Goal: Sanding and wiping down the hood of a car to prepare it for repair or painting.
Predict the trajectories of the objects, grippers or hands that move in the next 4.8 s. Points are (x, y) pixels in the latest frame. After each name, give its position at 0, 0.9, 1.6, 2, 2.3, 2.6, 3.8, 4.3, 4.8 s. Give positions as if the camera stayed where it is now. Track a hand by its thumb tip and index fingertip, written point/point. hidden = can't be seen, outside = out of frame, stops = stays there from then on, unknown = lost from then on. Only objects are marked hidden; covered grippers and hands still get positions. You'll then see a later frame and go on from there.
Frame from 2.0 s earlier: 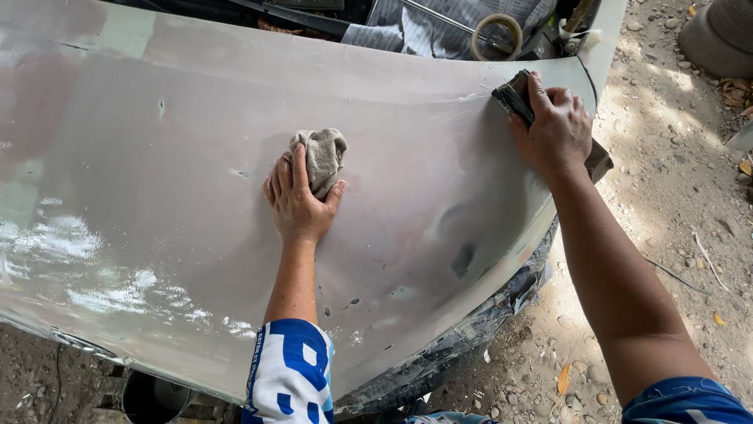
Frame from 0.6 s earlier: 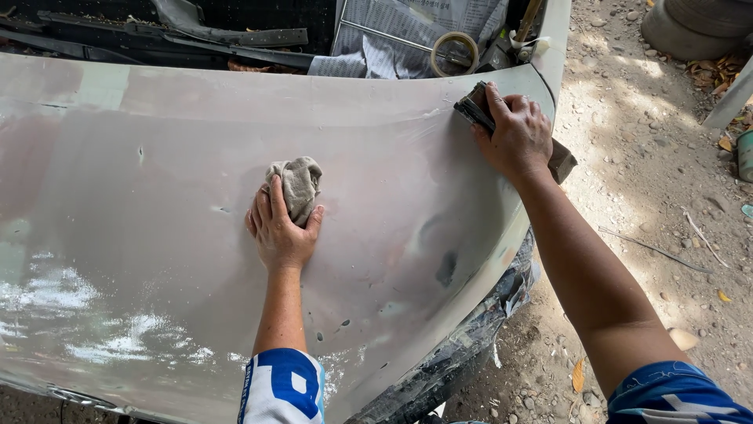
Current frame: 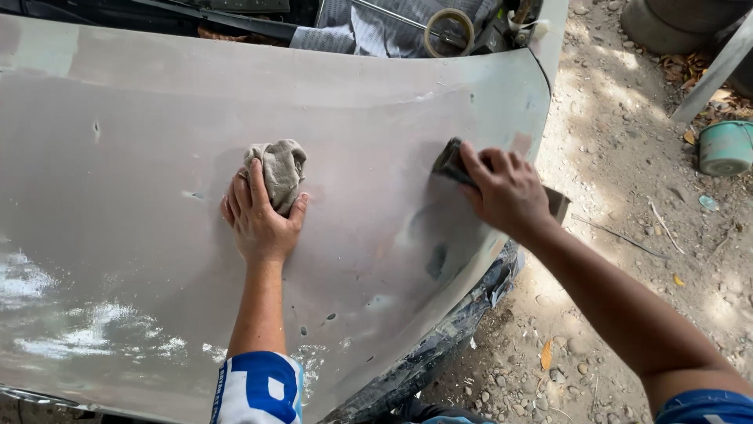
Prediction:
dark sanding block: (497, 181) (507, 131) (493, 129) (495, 122) (436, 164) (449, 182) (463, 165) (439, 169) (440, 203)
crumpled gray rag: (277, 173) (281, 170) (272, 175) (269, 174) (272, 171) (273, 171) (271, 177) (277, 160) (342, 140)
left hand: (308, 198)/(254, 162) (307, 194)/(258, 160) (296, 193)/(248, 160) (295, 194)/(245, 162) (295, 192)/(248, 162) (296, 192)/(249, 161) (292, 195)/(246, 163) (294, 182)/(255, 152) (333, 162)/(314, 134)
right hand: (465, 177)/(469, 134) (470, 126)/(486, 84) (450, 116)/(471, 72) (458, 113)/(472, 69) (414, 162)/(414, 113) (426, 168)/(437, 121) (434, 155)/(440, 108) (414, 152)/(459, 103) (492, 164)/(487, 128)

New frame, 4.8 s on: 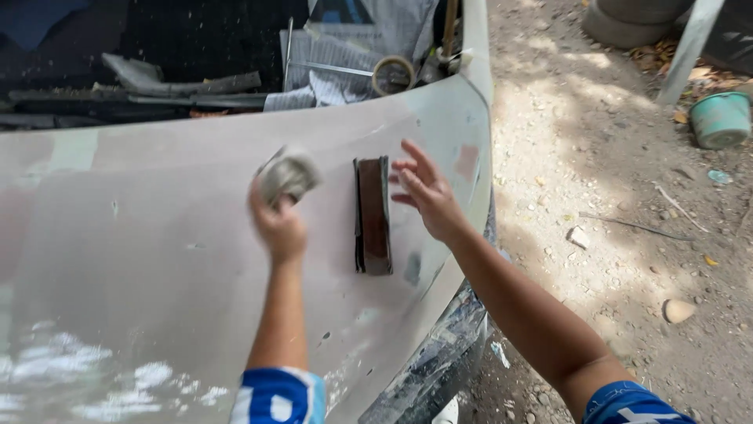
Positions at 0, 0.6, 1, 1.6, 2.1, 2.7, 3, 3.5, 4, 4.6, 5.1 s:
dark sanding block: (373, 216) (396, 192) (392, 193) (408, 149) (405, 147) (388, 184) (404, 141) (388, 168) (373, 190) stops
crumpled gray rag: (286, 178) (384, 94) (479, 130) (477, 138) (481, 133) (483, 132) (481, 133) (479, 129) (474, 125) stops
left hand: (282, 197)/(261, 178) (419, 178)/(390, 150) (410, 194)/(421, 158) (426, 161)/(440, 129) (423, 168)/(447, 138) (423, 191)/(441, 158) (436, 154)/(455, 120) (422, 171)/(435, 134) (409, 194)/(422, 159) stops
right hand: (404, 173)/(404, 144) (383, 110)/(390, 94) (478, 135)/(482, 116) (477, 144)/(482, 124) (479, 141)/(486, 122) (479, 139)/(490, 120) (477, 139)/(487, 121) (477, 138)/(486, 117) (473, 132)/(480, 113) stops

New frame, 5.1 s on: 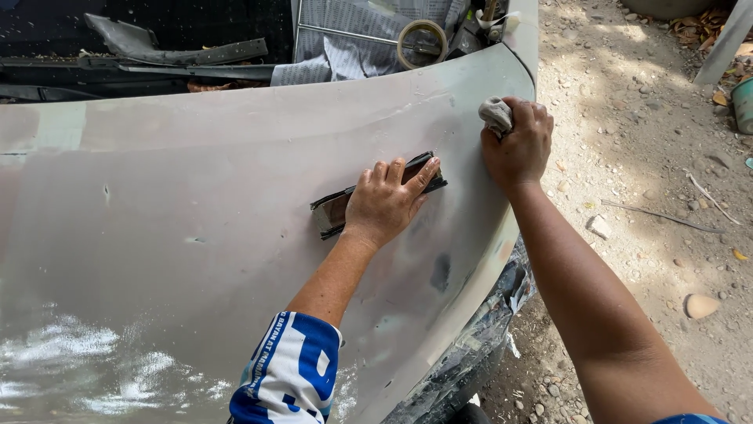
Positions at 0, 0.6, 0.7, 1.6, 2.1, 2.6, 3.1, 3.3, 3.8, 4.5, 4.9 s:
dark sanding block: (379, 194) (379, 192) (378, 192) (379, 192) (382, 193) (382, 189) (382, 182) (415, 136) (399, 166) (394, 149) (365, 183)
left hand: (422, 196)/(438, 161) (422, 196)/(437, 159) (422, 196)/(438, 160) (424, 195)/(439, 159) (425, 196)/(441, 159) (429, 187)/(443, 148) (428, 180)/(446, 137) (446, 142)/(469, 103) (437, 176)/(457, 138) (432, 156)/(446, 115) (407, 173)/(404, 135)
right hand: (493, 126)/(506, 102) (493, 126)/(505, 102) (493, 126)/(505, 103) (494, 126)/(508, 104) (496, 127)/(510, 104) (494, 129)/(506, 106) (496, 126)/(509, 109) (497, 126)/(508, 111) (493, 126)/(505, 111) (491, 134)/(501, 119) (495, 135)/(504, 120)

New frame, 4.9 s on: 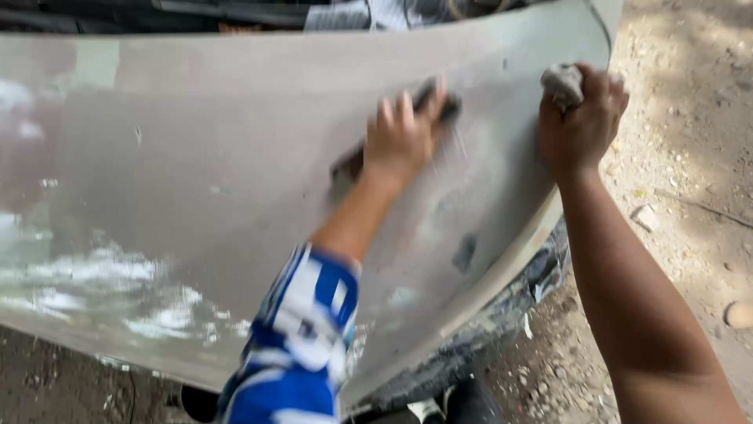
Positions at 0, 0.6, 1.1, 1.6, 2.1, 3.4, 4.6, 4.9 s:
dark sanding block: (395, 138) (419, 125) (438, 150) (444, 144) (439, 123) (447, 127) (459, 215) (459, 215)
crumpled gray rag: (564, 87) (562, 83) (563, 88) (576, 86) (564, 88) (567, 85) (577, 87) (580, 82)
left hand: (443, 129)/(446, 84) (462, 136)/(487, 97) (483, 146)/(515, 100) (484, 150)/(522, 104) (483, 131)/(512, 85) (491, 135)/(521, 86) (496, 130)/(479, 88) (371, 147)/(333, 113)
right hand: (555, 92)/(570, 74) (551, 85)/(570, 68) (553, 82)/(572, 65) (560, 80)/(580, 62) (552, 82)/(570, 66) (556, 84)/(573, 66) (565, 89)/(577, 71) (572, 90)/(578, 70)

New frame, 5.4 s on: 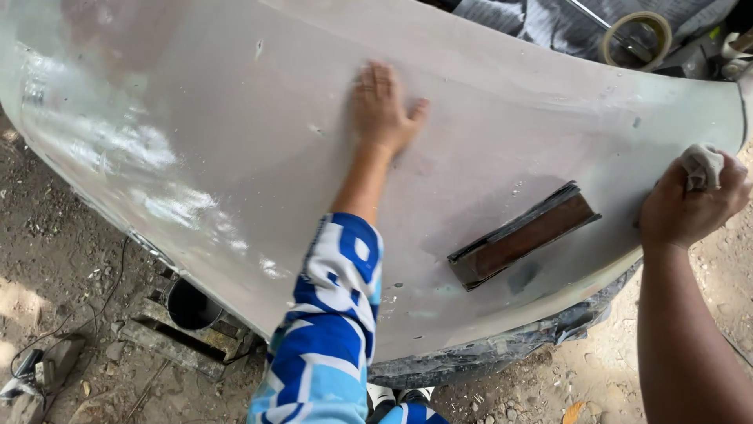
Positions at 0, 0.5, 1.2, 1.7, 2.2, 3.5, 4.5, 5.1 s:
dark sanding block: (525, 236) (525, 236) (522, 241) (432, 153) (354, 86) (345, 76) (312, 53) (295, 50)
crumpled gray rag: (702, 167) (678, 130) (252, 164) (245, 165) (242, 167) (250, 172) (251, 175) (249, 169)
left hand: (424, 103)/(383, 64) (447, 171)/(448, 142) (277, 169)/(250, 146) (271, 169)/(233, 148) (268, 174)/(231, 153) (272, 177)/(238, 155) (271, 180)/(237, 158) (272, 184)/(238, 160)
right hand: (687, 178)/(707, 161) (637, 130)/(643, 134) (510, 225)/(582, 208) (428, 168)/(412, 138) (357, 107)/(351, 67) (348, 99)/(342, 55) (318, 79)/(315, 35) (302, 79)/(297, 34)

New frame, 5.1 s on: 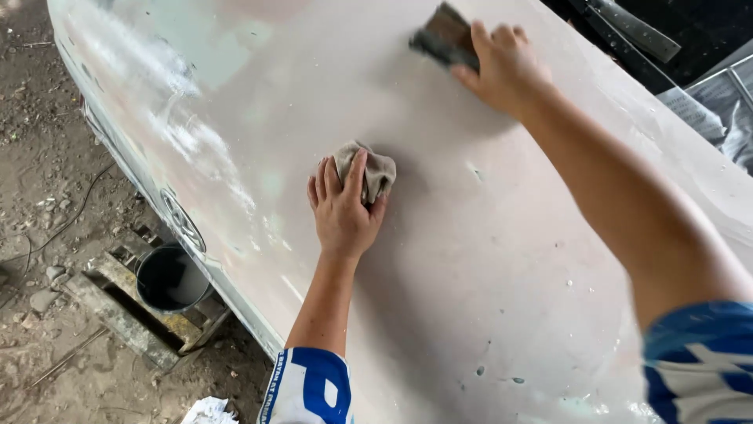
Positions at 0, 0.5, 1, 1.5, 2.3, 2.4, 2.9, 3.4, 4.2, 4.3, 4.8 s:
dark sanding block: (471, 53) (468, 55) (470, 81) (482, 104) (498, 43) (502, 73) (465, 36) (442, 6) (507, 93) (566, 159) (491, 70)
right hand: (458, 86)/(477, 35) (458, 87)/(477, 41) (458, 104)/(478, 52) (468, 123)/(485, 68) (482, 78)/(509, 24) (492, 110)/(512, 57) (453, 66)/(477, 9) (434, 39)/(456, 1) (498, 118)/(514, 69) (543, 172)/(563, 122) (479, 92)/(498, 39)

